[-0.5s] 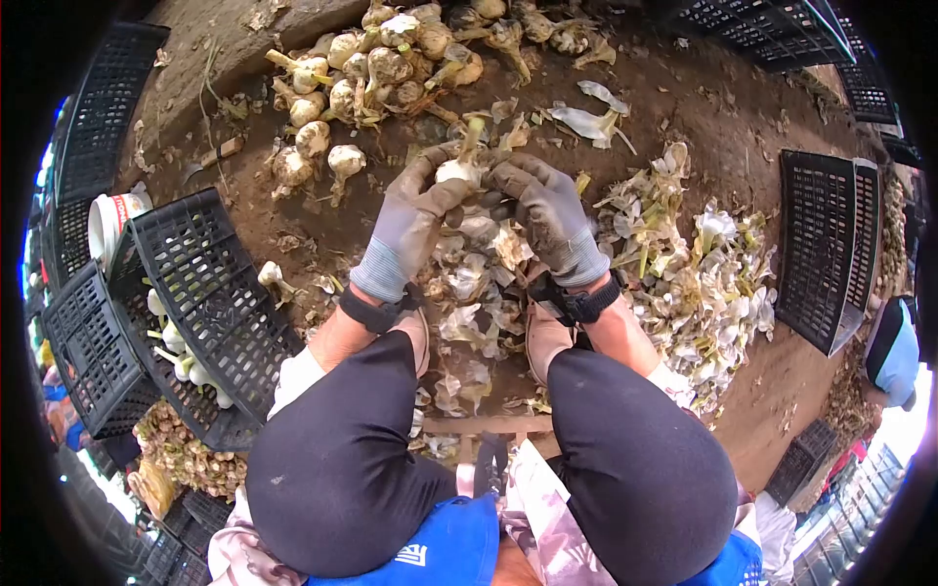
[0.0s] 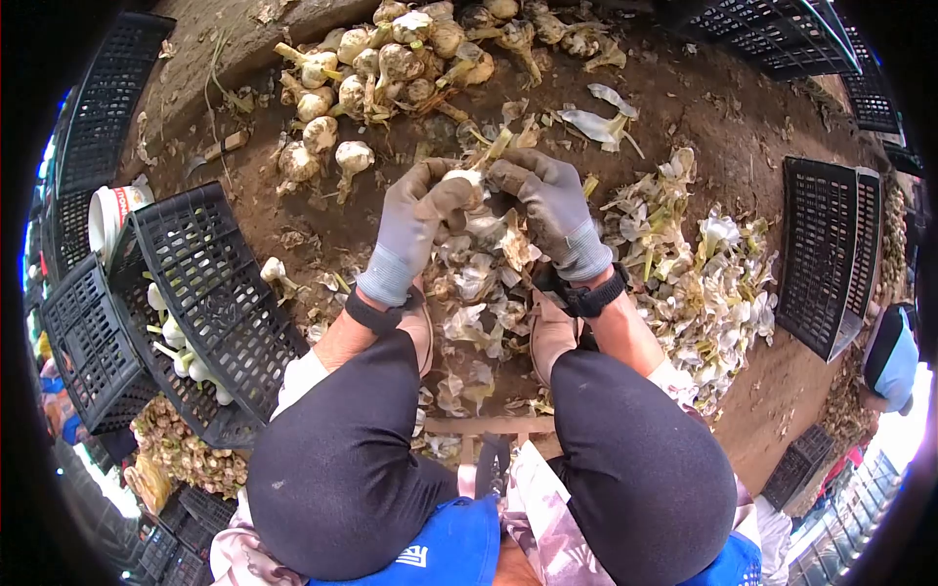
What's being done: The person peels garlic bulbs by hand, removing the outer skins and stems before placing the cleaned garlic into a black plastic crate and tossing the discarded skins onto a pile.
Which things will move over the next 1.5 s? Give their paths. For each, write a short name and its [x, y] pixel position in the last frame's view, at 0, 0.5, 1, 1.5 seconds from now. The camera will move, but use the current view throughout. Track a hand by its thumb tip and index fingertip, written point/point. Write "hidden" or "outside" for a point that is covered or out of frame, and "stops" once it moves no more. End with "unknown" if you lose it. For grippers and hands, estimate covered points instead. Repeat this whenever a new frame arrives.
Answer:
left hand: [465, 181]/[462, 170] [467, 179]/[460, 160] [428, 160]/[456, 184] [457, 172]/[466, 170]

